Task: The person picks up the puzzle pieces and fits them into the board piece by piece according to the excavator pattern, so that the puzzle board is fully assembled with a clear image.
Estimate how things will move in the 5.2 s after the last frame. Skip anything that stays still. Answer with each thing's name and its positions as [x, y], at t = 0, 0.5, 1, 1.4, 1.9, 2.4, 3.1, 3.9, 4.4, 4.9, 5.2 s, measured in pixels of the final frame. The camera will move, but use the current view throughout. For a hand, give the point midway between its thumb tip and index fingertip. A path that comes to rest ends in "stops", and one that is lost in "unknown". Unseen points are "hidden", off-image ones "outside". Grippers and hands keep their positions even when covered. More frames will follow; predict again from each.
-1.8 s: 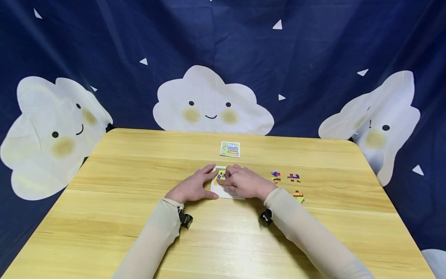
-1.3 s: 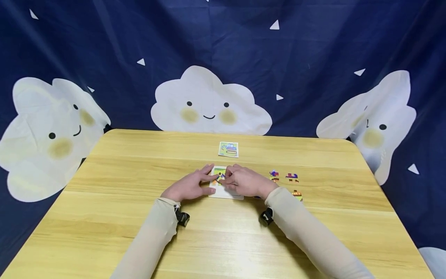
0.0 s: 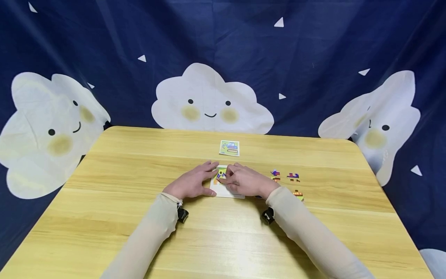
green and blue corner puzzle piece: hidden hidden hidden hidden hidden [259, 192] [259, 192] [226, 186] [221, 187] stops
right hand: [222, 185] [223, 185] [224, 185] [224, 185] [229, 183] [257, 190] [258, 191] [228, 183] [221, 185] stops

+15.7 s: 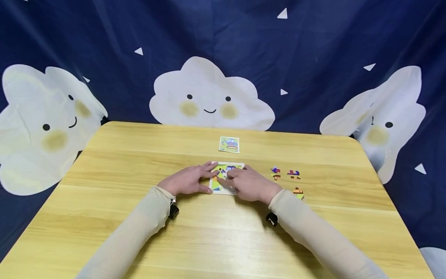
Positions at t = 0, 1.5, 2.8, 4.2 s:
purple and red puzzle piece: [275, 173] [276, 172] [238, 173] [227, 177]
right hand: [223, 185] [274, 173] [239, 169] [227, 172]

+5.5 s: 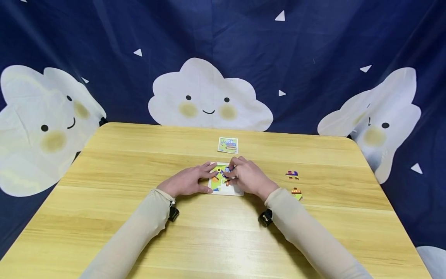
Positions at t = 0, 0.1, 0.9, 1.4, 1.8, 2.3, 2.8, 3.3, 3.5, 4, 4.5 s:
lime green puzzle piece with red stripe: [275, 192] [275, 192] [275, 192] [275, 192] [275, 192] [275, 192] [275, 192] [275, 192] [275, 191] [274, 191] [267, 188]
right hand: [224, 180] [224, 179] [224, 179] [227, 187] [228, 187] [227, 187] [229, 185] [254, 182] [269, 187] [277, 195] [269, 186]

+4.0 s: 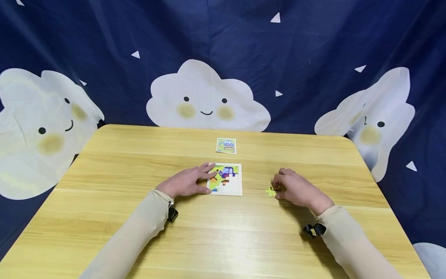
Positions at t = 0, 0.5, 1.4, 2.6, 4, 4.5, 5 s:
lime green puzzle piece with red stripe: [272, 191] [265, 187] [225, 185] stops
right hand: [275, 194] [268, 185] [228, 182] [223, 184] [226, 193] stops

